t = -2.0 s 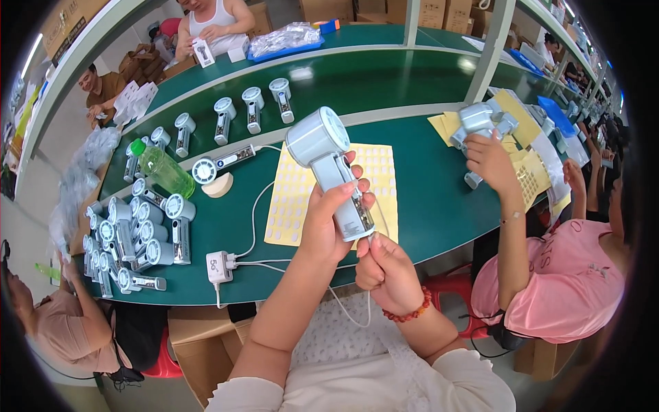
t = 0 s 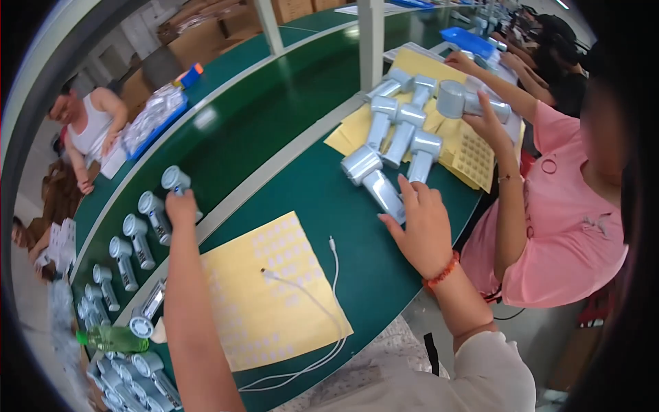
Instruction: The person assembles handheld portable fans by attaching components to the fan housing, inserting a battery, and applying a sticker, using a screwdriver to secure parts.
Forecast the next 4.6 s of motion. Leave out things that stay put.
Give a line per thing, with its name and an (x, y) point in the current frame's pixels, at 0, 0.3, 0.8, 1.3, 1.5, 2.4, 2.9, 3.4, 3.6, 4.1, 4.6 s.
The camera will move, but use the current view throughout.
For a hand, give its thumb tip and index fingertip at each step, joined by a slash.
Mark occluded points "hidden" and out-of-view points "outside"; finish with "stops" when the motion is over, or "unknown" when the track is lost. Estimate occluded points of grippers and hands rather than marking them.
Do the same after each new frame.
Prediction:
light blue handheld fan: (374, 182) (378, 185) (314, 228) (272, 322) (260, 352) (284, 407) outside (252, 372) (252, 374) (243, 367) (232, 380)
light blue handheld fan: (423, 158) (423, 158) (426, 170) (434, 172) (369, 271) outside outside (277, 387) (274, 387) (264, 386) (268, 394)
left hand: (193, 186)/(183, 186) (265, 178)/(247, 171) (326, 228)/(327, 216) (276, 320)/(293, 296) (269, 347)/(280, 328) (290, 407)/(290, 410) outside (246, 374)/(251, 363) (246, 373)/(251, 364) (228, 371)/(250, 352) (225, 385)/(239, 357)
right hand: (394, 218)/(406, 184) (390, 220)/(405, 192) (420, 171)/(443, 165) (433, 168)/(426, 167) (385, 268)/(372, 249) (328, 389)/(310, 405) outside (298, 363)/(301, 345) (295, 362)/(299, 345) (295, 348)/(277, 351) (289, 354)/(271, 343)

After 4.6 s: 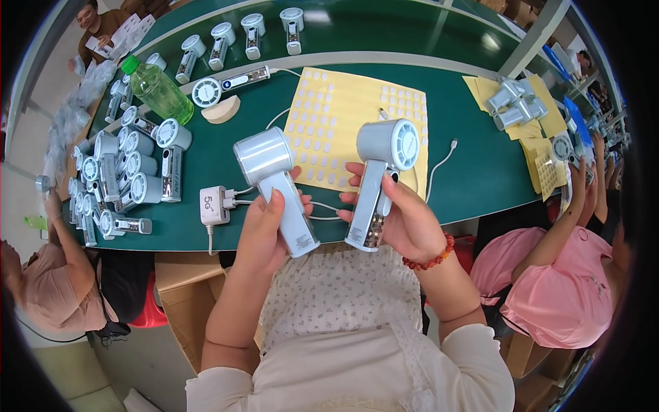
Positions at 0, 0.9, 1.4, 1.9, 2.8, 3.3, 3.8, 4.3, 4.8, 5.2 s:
light blue handheld fan: (277, 191) (319, 194) (313, 98) (317, 81) (320, 91) stops
light blue handheld fan: (379, 182) (408, 195) (369, 99) (360, 82) stops
light blue handheld fan: (502, 96) (502, 96) (502, 96) (502, 96) (504, 95) (499, 88) (467, 99) (334, 287) (283, 286) (298, 207)
light blue handheld fan: (513, 114) (513, 114) (513, 114) (513, 114) (513, 112) (510, 108) (504, 122) (408, 277) (390, 278) (371, 201)
left hand: (272, 187)/(295, 175) (296, 191)/(312, 179) (287, 89)/(322, 95) (326, 98)/(304, 81) (488, 99)/(478, 90) (497, 103)/(488, 95) (443, 132)/(444, 91) (327, 278)/(336, 305) (304, 276)/(314, 234) (299, 217)/(315, 197)
right hand: (390, 172)/(356, 167) (433, 171)/(384, 191) (363, 112)/(359, 99) (344, 97)/(363, 96) (499, 109)/(512, 127) (505, 104)/(502, 108) (485, 144)/(489, 117) (399, 302)/(421, 302) (374, 268)/(380, 224) (375, 206)/(363, 185)

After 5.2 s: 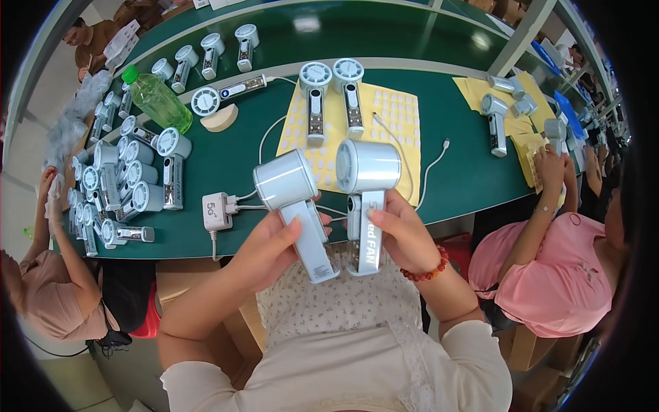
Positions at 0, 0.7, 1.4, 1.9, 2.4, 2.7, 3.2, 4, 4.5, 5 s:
light blue handheld fan: (299, 211) (305, 203) (325, 216) (326, 222) (318, 280) (310, 284) (316, 277) (295, 214) (335, 206) (344, 153)
light blue handheld fan: (367, 203) (368, 186) (413, 202) (395, 210) (375, 280) (380, 272) (381, 266) (385, 203) (405, 186) (454, 158)
left hand: (300, 221)/(313, 202) (328, 229)/(289, 191) (312, 233)/(328, 211) (337, 252)/(321, 210) (304, 283)/(316, 308) (303, 298)/(307, 316) (303, 292)/(311, 308) (314, 231)/(284, 204) (333, 219)/(319, 200) (368, 175)/(351, 158)
right hand: (371, 207)/(359, 188) (354, 234)/(391, 168) (439, 227)/(378, 204) (388, 247)/(386, 202) (383, 297)/(377, 328) (382, 285)/(378, 321) (386, 284)/(388, 312) (381, 228)/(395, 209) (391, 218)/(414, 184) (447, 183)/(439, 147)

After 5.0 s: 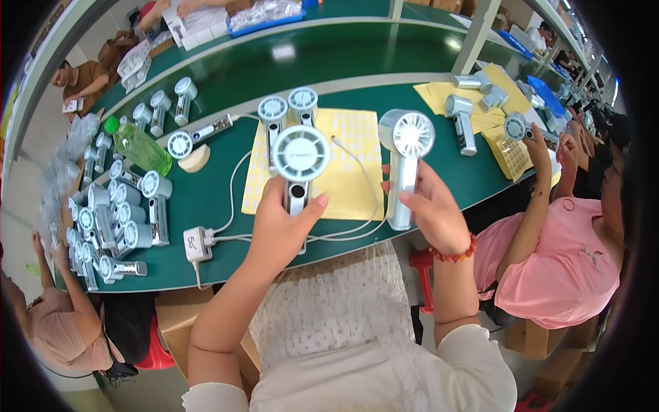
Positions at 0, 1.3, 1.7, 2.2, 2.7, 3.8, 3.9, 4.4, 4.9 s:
light blue handheld fan: (300, 177) (355, 111) stops
light blue handheld fan: (406, 165) (383, 111) stops
light blue handheld fan: (462, 123) (437, 101) (387, 102) (330, 131) (331, 181) (291, 264) (292, 279) (286, 300) (277, 251)
light blue handheld fan: (493, 98) (493, 98) (499, 97) (489, 102) (396, 169) (344, 249) (346, 266) (342, 294) (339, 241)
left hand: (323, 195)/(309, 181) (430, 122)/(425, 131) (383, 113)/(382, 114) (330, 149)/(328, 138) (328, 183)/(330, 181) (288, 265)/(299, 280) (294, 279)/(310, 306) (295, 305)/(315, 349) (281, 263)/(269, 238)
right hand: (403, 190)/(396, 157) (431, 136)/(447, 113) (473, 92)/(489, 98) (486, 98)/(485, 101) (407, 168)/(390, 165) (352, 251)/(338, 253) (351, 271)/(345, 294) (344, 308)/(343, 341) (344, 253)/(352, 234)

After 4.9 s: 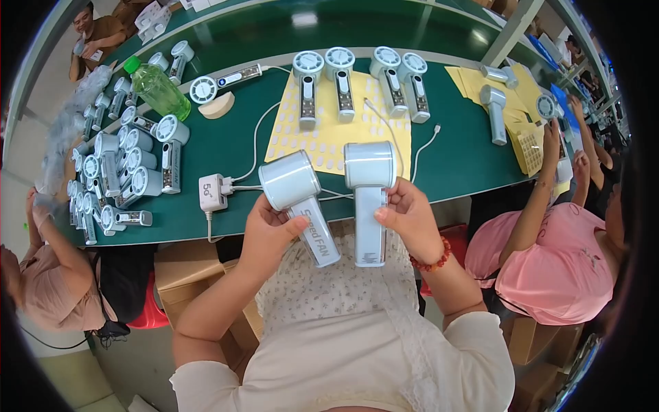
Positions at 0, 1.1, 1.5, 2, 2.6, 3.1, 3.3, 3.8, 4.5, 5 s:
light blue handheld fan: (302, 206) (260, 107) (271, 100) stops
light blue handheld fan: (370, 201) (460, 101) (444, 92) stops
light blue handheld fan: (495, 112) (495, 112) (495, 112) (478, 91) (366, 125) (325, 157) (325, 154) (334, 170) (314, 189) (320, 207)
light blue handheld fan: (498, 75) (498, 75) (498, 75) (498, 75) (504, 77) (504, 80) (508, 84) (414, 147) (376, 189) (381, 198)
left hand: (306, 218)/(292, 192) (268, 110)/(239, 108) (277, 98)/(253, 93) (442, 135)/(429, 123) (373, 136)/(367, 134) (339, 174)/(327, 159) (337, 164)/(328, 152) (337, 173)/(334, 167) (323, 220)/(319, 188) (326, 242)/(323, 208)
right hand: (371, 214)/(380, 197) (453, 105)/(468, 107) (446, 86)/(461, 91) (481, 114)/(489, 107) (489, 65)/(498, 82) (491, 73)/(496, 83) (511, 80)/(503, 81) (418, 154)/(416, 143) (366, 216)/(363, 174) (369, 233)/(363, 193)

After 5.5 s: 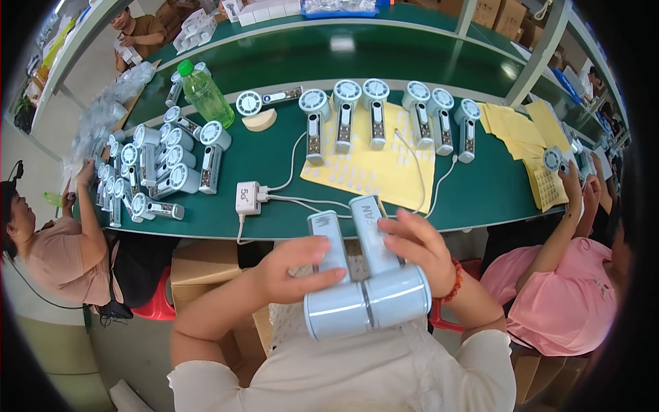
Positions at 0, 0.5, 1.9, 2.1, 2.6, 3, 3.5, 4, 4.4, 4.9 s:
light blue handheld fan: (333, 278) (327, 311) (300, 246) (302, 230) (303, 198) (310, 198) (311, 201) stops
light blue handheld fan: (386, 263) (382, 300) (374, 187) (363, 175) (365, 184) (366, 189) stops
left hand: (333, 279)/(339, 274) (327, 319)/(334, 328) (285, 243)/(322, 229) (301, 242)/(306, 217) (311, 218)/(277, 186) (317, 211)/(283, 172) (311, 189)/(306, 169) (317, 186)/(304, 173) (300, 171)/(286, 134) (318, 107)/(302, 97)
right hand: (391, 264)/(384, 248) (387, 312)/(382, 320) (370, 194)/(390, 185) (360, 189)/(380, 179) (366, 183)/(373, 153) (367, 173)/(358, 147) (362, 179)/(358, 157) (359, 180)/(362, 160) (374, 146)/(378, 121) (351, 99)/(351, 86)

